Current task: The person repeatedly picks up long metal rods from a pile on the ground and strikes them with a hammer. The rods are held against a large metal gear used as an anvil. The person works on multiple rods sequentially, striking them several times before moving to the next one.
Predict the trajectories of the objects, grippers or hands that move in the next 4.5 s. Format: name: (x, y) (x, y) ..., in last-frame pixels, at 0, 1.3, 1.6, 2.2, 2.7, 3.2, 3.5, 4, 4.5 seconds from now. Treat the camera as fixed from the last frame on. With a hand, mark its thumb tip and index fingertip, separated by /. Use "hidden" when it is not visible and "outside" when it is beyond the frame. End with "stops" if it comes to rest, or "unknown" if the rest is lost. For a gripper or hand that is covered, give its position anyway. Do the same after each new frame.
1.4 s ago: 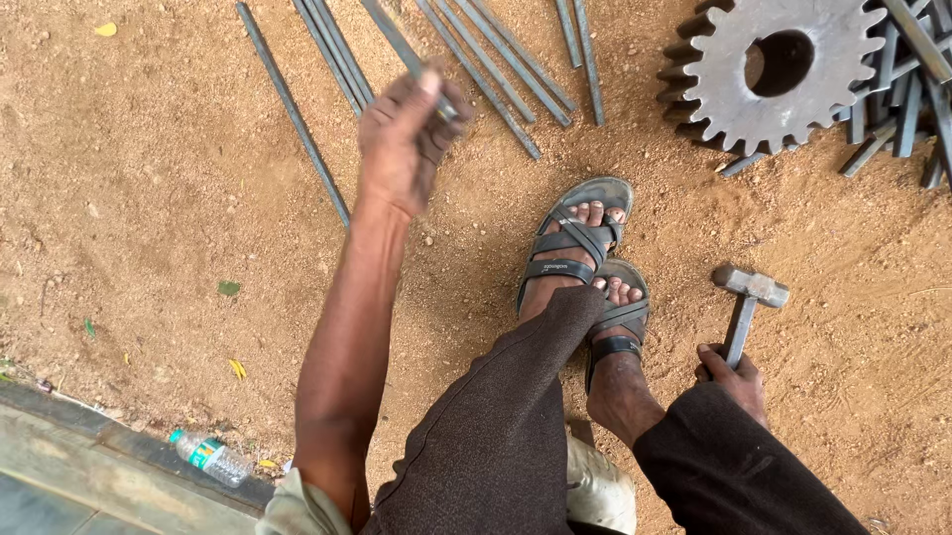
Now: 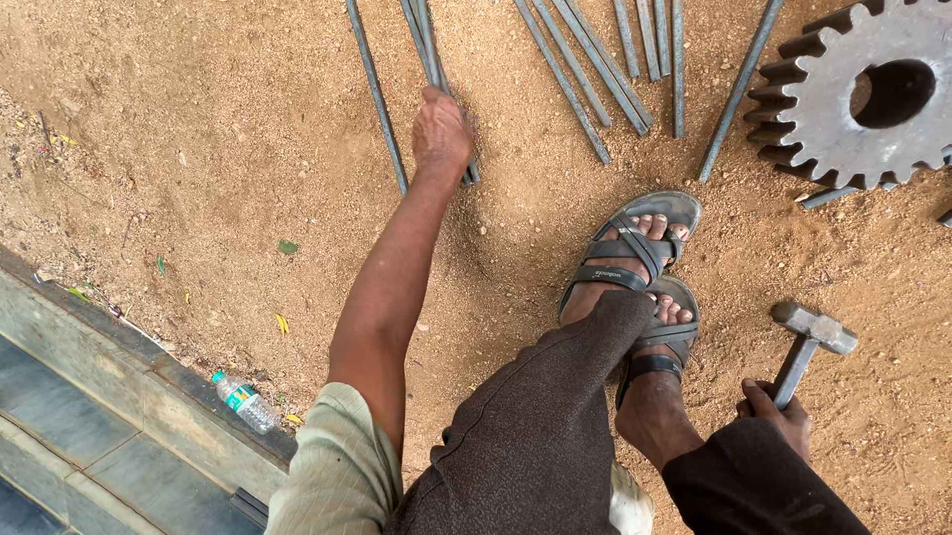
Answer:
long square metal rod with yellow mark: (742, 83) (742, 83) (742, 83) (742, 83) (742, 83) (742, 83) (742, 83) (742, 83) outside
long dark square metal rod: (427, 45) (444, 62) (447, 63) (437, 77) (429, 88) (396, 81) (428, 49) stops
long dark square metal rod: hidden (467, 169) (467, 169) (467, 169) (467, 169) (467, 169) (445, 76) (459, 55) (495, 53)
left hand: (458, 116)/(443, 101) (432, 49)/(432, 38) (431, 43)/(435, 43) (439, 35)/(439, 47) (457, 124)/(457, 104) (455, 132)/(421, 119) (473, 115)/(436, 105) (451, 128)/(435, 126) (744, 145)/(728, 120)

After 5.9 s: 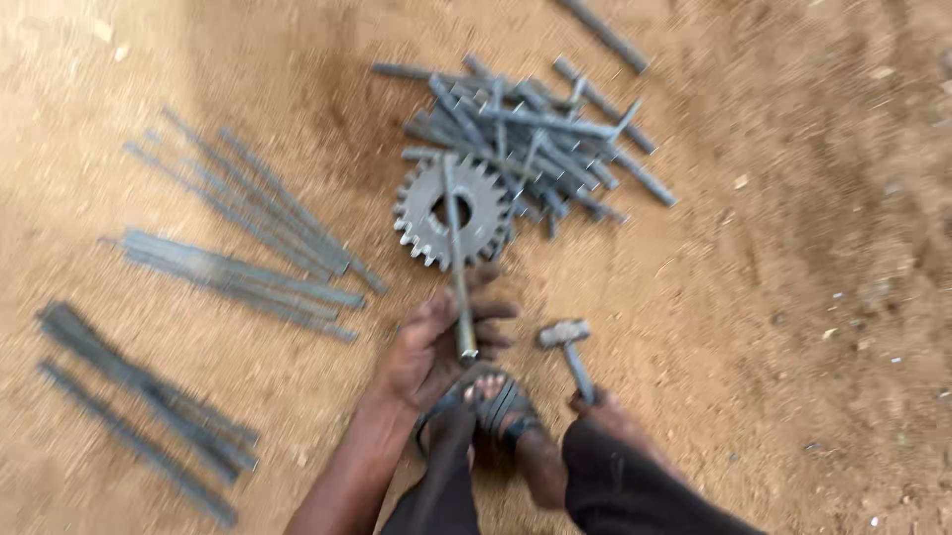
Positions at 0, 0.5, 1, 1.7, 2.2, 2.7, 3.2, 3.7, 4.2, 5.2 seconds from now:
small steel sledge hammer: (573, 360) (578, 351) (590, 360) (594, 360) (591, 361) (562, 282) (493, 229) (502, 226) (517, 234) (520, 260)
long square metal rod with yellow mark: (457, 245) (453, 261) (445, 255) (447, 248) (445, 250) (450, 231) (457, 230) (458, 228) (479, 240) (469, 225)
left hand: (447, 295)/(490, 273) (458, 319)/(498, 290) (434, 283)/(480, 267) (446, 283)/(481, 274) (434, 283)/(479, 259) (458, 297)/(474, 304) (457, 303)/(464, 314) (454, 310)/(461, 324) (472, 289)/(502, 279) (459, 249)/(500, 249)
right hand: (573, 402)/(583, 401) (574, 395)/(584, 396) (592, 395)/(594, 400) (605, 377)/(588, 381) (603, 385)/(584, 384) (568, 334)/(576, 329) (507, 271)/(520, 272) (515, 269)/(526, 273) (528, 288)/(536, 285) (510, 316)/(510, 300)

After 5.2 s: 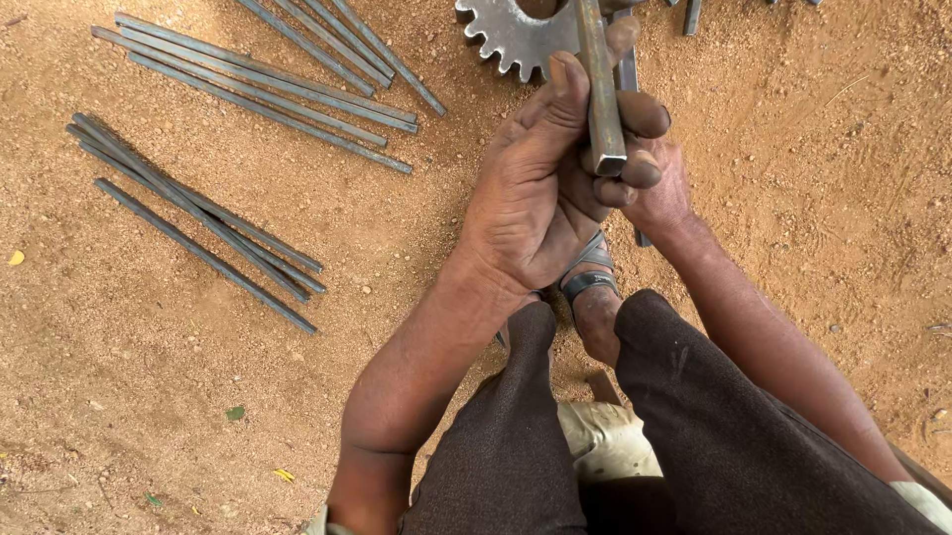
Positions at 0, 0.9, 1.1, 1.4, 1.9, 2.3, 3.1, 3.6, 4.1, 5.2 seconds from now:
small steel sledge hammer: (628, 74) (615, 49) (615, 64) (615, 64) (616, 64) (624, 82) (690, 32) (615, 46) (617, 62) (631, 18)
long square metal rod with yellow mark: (593, 37) (597, 79) (593, 110) (585, 112) (578, 116) (565, 115) (517, 97) (516, 84) (502, 94) (519, 112)
left hand: (557, 78)/(627, 78) (577, 123)/(626, 104) (566, 144)/(618, 152) (553, 155)/(622, 181) (538, 147)/(612, 172) (529, 150)/(587, 108) (489, 217)/(507, 248) (490, 213)/(514, 239) (476, 172)/(559, 144) (483, 144)/(559, 114)
right hand: (595, 161)/(598, 136) (593, 155)/(616, 137) (589, 161)/(624, 127) (599, 161)/(628, 129) (602, 154)/(628, 143) (611, 159)/(629, 146) (633, 130)/(653, 116) (622, 136)/(639, 143) (608, 155)/(625, 160) (609, 154)/(627, 160)

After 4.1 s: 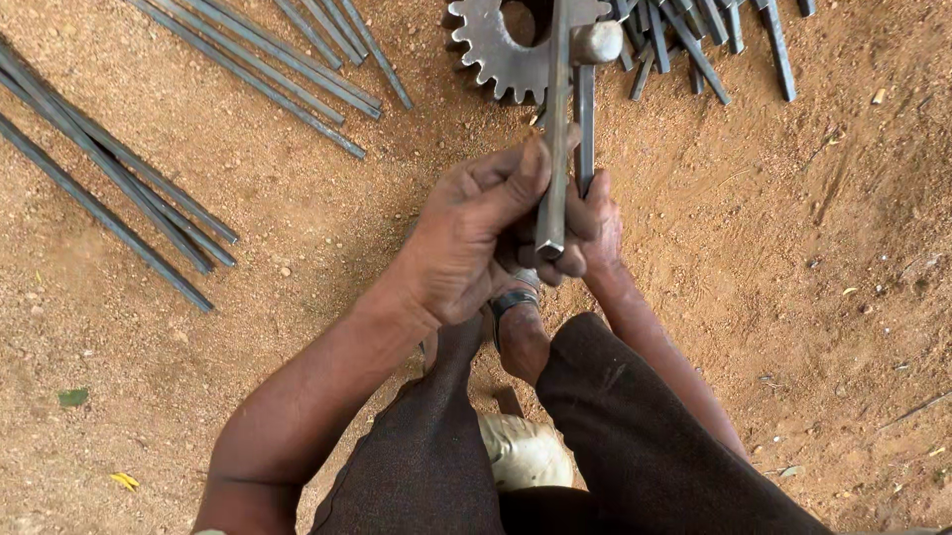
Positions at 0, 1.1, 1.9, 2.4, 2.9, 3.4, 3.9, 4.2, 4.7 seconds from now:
small steel sledge hammer: (586, 104) (607, 70) (597, 98) (625, 64) (599, 60) (594, 93) (597, 88) (599, 81) (534, 126)
long square metal rod with yellow mark: (559, 89) (569, 111) (550, 126) (531, 34) (532, 13) (530, 54) (562, 6) (562, 4) (491, 81)
left hand: (529, 155)/(582, 153) (532, 131)/(598, 125) (523, 199)/(556, 192) (491, 140)/(496, 175) (490, 128)/(489, 170) (497, 171)/(523, 159) (526, 58)/(593, 61) (522, 46)/(596, 48) (476, 157)/(499, 160)
right hand: (563, 183)/(573, 192) (564, 182)/(576, 192) (572, 179)/(586, 190) (592, 173)/(599, 187) (574, 154)/(589, 169) (577, 174)/(592, 182) (575, 174)/(592, 181) (576, 175)/(596, 177) (526, 192)/(544, 197)

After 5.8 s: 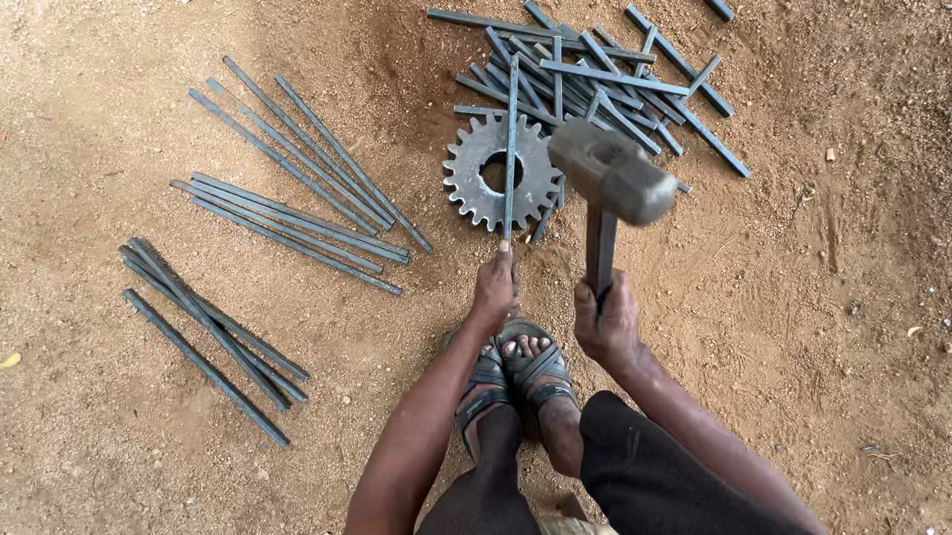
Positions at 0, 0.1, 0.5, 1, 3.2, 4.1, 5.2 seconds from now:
small steel sledge hammer: (602, 223) (585, 229) (568, 187) (533, 242) (505, 245) (557, 225) (560, 220)
long square metal rod with yellow mark: (510, 156) (512, 157) (505, 168) (473, 210) (478, 240) (515, 192) (508, 195)
left hand: (501, 249)/(514, 275) (502, 249)/(515, 276) (497, 255)/(509, 285) (464, 292)/(482, 317) (467, 294)/(484, 278) (499, 234)/(535, 212) (504, 231)/(517, 237)
right hand: (579, 286)/(588, 282) (570, 280)/(582, 280) (569, 270)/(583, 270) (544, 302)/(557, 307) (525, 302)/(532, 307) (561, 289)/(582, 293) (568, 302)/(587, 284)

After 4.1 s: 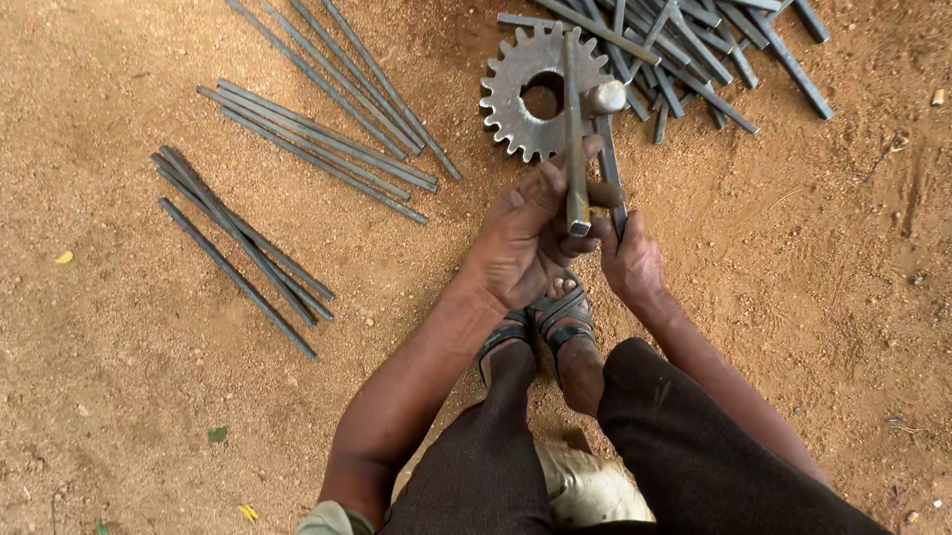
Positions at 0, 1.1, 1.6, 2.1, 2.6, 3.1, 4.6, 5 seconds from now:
small steel sledge hammer: (608, 149) (613, 141) (612, 142) (607, 146) (646, 144) (608, 145) stops
long square metal rod with yellow mark: (574, 119) (564, 123) (560, 125) (543, 131) (547, 103) (543, 95) (561, 130) (561, 138)
left hand: (548, 173)/(594, 144) (554, 169)/(567, 177) (545, 164)/(573, 175) (523, 198)/(544, 189) (522, 208)/(506, 175) (516, 207)/(503, 177) (531, 149)/(583, 131) (537, 157)/(589, 146)
right hand: (601, 224)/(623, 230) (605, 238)/(629, 220) (597, 240)/(622, 226) (606, 224)/(622, 233) (613, 215)/(635, 209) (607, 222)/(625, 227) (605, 230)/(623, 239) (606, 240)/(621, 224)

